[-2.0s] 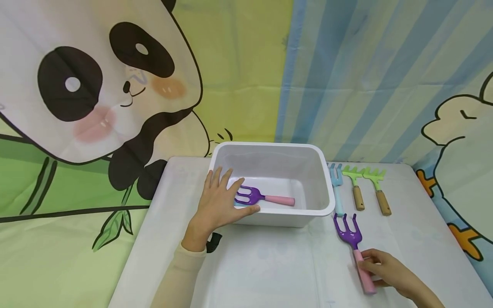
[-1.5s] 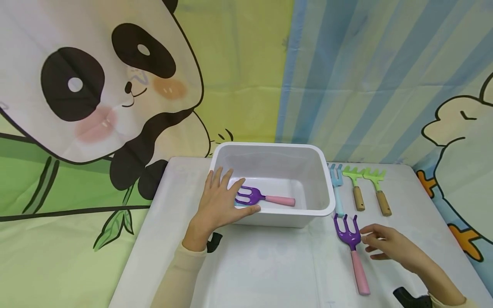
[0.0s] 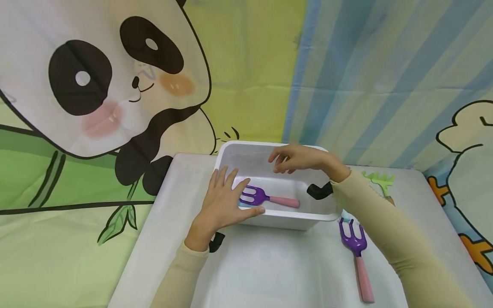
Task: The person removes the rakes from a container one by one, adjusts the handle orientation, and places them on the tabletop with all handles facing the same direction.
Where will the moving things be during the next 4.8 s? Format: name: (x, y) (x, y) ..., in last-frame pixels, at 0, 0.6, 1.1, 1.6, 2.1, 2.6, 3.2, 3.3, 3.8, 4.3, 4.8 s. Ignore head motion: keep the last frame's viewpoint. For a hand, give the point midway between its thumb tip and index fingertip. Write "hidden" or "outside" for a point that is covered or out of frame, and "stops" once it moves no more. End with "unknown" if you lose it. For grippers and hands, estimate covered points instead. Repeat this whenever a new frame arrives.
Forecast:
purple rake with pink handle: (271, 199) (271, 199) (271, 199) (271, 199) (272, 197) (273, 193) (279, 183) (281, 183) (290, 177) (304, 172) (336, 178)
right hand: (271, 167) (259, 185) (267, 201) (273, 203) (275, 201) (277, 196) (283, 189) (284, 187) (292, 181) (304, 176) (335, 181)

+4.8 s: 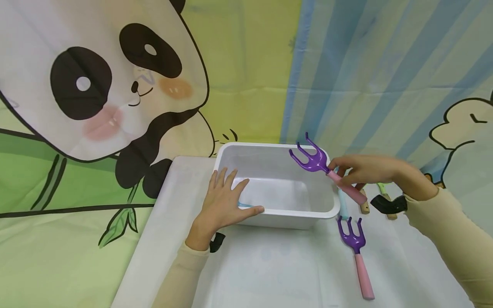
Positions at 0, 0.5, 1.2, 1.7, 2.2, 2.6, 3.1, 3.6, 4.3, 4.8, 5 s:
purple rake with pink handle: (332, 175) (363, 194) (388, 241) (389, 258) (387, 258) (380, 262) stops
right hand: (332, 179) (364, 200) (387, 249) (386, 266) (386, 266) (388, 257) (368, 210) (314, 174) (259, 186) (260, 207) (263, 215)

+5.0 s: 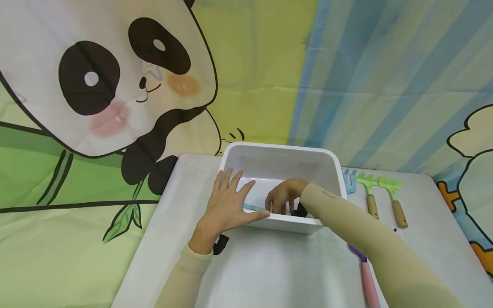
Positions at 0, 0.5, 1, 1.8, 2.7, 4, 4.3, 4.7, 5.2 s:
light blue rake: (256, 208) (256, 208) (268, 212) (280, 197) (323, 181) hidden (433, 263) (430, 275) (426, 275)
right hand: (268, 218) (273, 223) (273, 218) (282, 199) (324, 183) unknown

